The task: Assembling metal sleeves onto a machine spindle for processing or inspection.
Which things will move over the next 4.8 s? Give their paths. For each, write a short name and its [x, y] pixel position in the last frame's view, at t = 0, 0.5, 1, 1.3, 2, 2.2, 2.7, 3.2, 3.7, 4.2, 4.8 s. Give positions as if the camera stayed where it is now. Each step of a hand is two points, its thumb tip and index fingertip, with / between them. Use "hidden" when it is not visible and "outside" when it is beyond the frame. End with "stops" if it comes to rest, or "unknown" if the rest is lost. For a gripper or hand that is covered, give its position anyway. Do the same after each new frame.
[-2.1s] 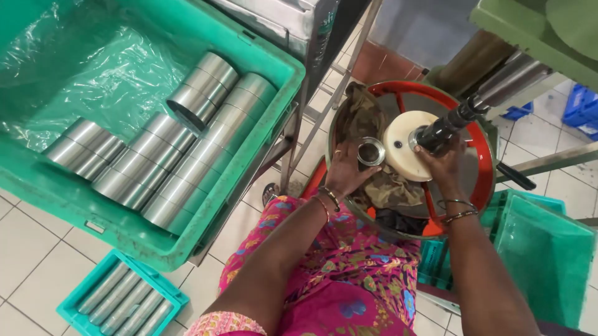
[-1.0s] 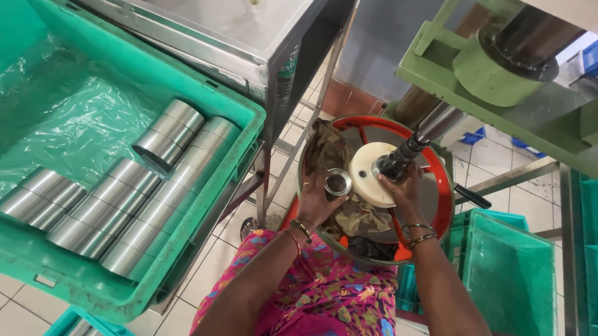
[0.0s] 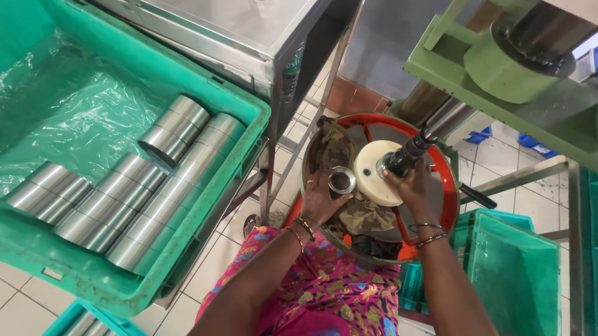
steel sleeve ring: [389, 165] [391, 173] [392, 174] [390, 175] [390, 174] [391, 173] [395, 174] [396, 179] [460, 212] outside outside
steel sleeve ring: [341, 181] [343, 188] [343, 187] [343, 188] [343, 186] [344, 186] [343, 179] [364, 175] [384, 181] [383, 175] [383, 171]
left hand: [350, 196]/[334, 170] [351, 203]/[335, 175] [354, 206]/[334, 173] [354, 204]/[333, 168] [353, 203]/[333, 168] [353, 201]/[334, 168] [355, 193]/[334, 162] [371, 191]/[360, 154] [386, 195]/[382, 160] [390, 194]/[389, 154] [385, 182]/[390, 144]
right hand: [383, 173]/[409, 149] [385, 179]/[409, 160] [386, 180]/[408, 159] [386, 183]/[409, 165] [384, 183]/[407, 166] [384, 182]/[405, 167] [385, 183]/[403, 165] [385, 185]/[408, 166] [450, 217]/[478, 205] outside outside

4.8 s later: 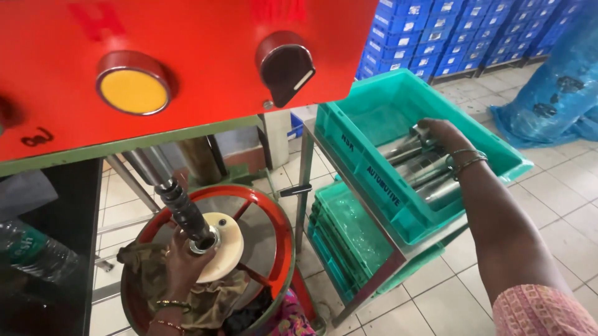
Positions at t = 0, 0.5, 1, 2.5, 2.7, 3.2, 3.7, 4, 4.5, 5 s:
steel sleeve ring: [203, 243] [212, 240] [229, 236] [235, 233] stops
left hand: [214, 248]/[186, 221] [227, 249]/[196, 224] [244, 246]/[205, 223] outside outside outside outside outside outside outside
right hand: [423, 119]/[421, 125] [431, 130]/[429, 128] [371, 183]/[372, 176] [235, 246]/[238, 215] stops

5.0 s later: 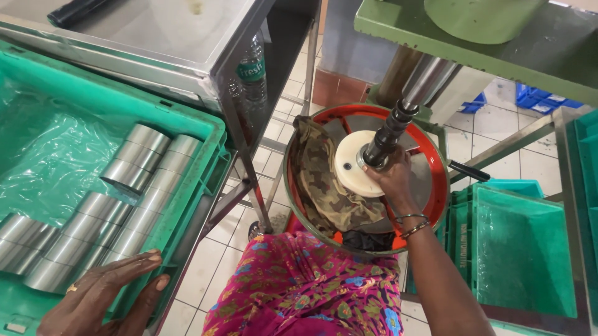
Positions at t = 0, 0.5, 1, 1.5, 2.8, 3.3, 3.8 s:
steel sleeve ring: [372, 158] [371, 158] [371, 159] [372, 159] [361, 156] [371, 149] [379, 143]
steel sleeve ring: [34, 231] [34, 231] [34, 231] [34, 231] [34, 231] [60, 223] outside
left hand: [158, 278]/[151, 262] [156, 281]/[150, 264] [156, 283]/[149, 265] [155, 286]/[148, 269] [115, 259]/[107, 239] [74, 231]/[63, 203] outside

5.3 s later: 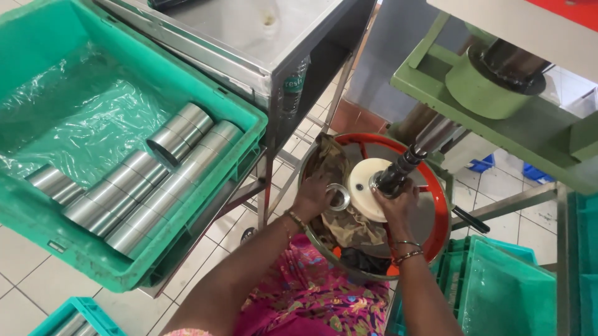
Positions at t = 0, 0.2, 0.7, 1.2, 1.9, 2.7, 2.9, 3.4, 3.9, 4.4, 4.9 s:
left hand: [336, 193]/[329, 175] [345, 213]/[335, 179] stops

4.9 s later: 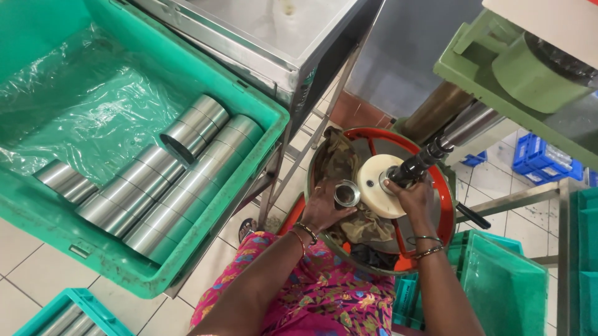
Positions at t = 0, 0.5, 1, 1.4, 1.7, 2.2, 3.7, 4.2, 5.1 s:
steel sleeve ring: [392, 180] [392, 180] [393, 181] [392, 183] [416, 198] [561, 269] hidden hidden hidden
steel sleeve ring: [346, 194] [346, 195] [347, 195] [356, 181] [376, 182] [385, 185] [396, 178] [403, 194] [413, 185]
left hand: [355, 210]/[341, 180] [355, 210]/[341, 180] [355, 211]/[338, 177] [363, 198]/[350, 163] [378, 198]/[372, 162] [384, 202]/[385, 165] [394, 195]/[396, 158] [379, 218]/[376, 187] [114, 190]/[116, 160]
right hand: [385, 184]/[408, 170] [385, 184]/[407, 172] [380, 190]/[405, 171] [384, 192]/[405, 175] [403, 205]/[432, 189] [589, 286]/[575, 277] outside [458, 226]/[467, 210] [409, 196]/[409, 184]

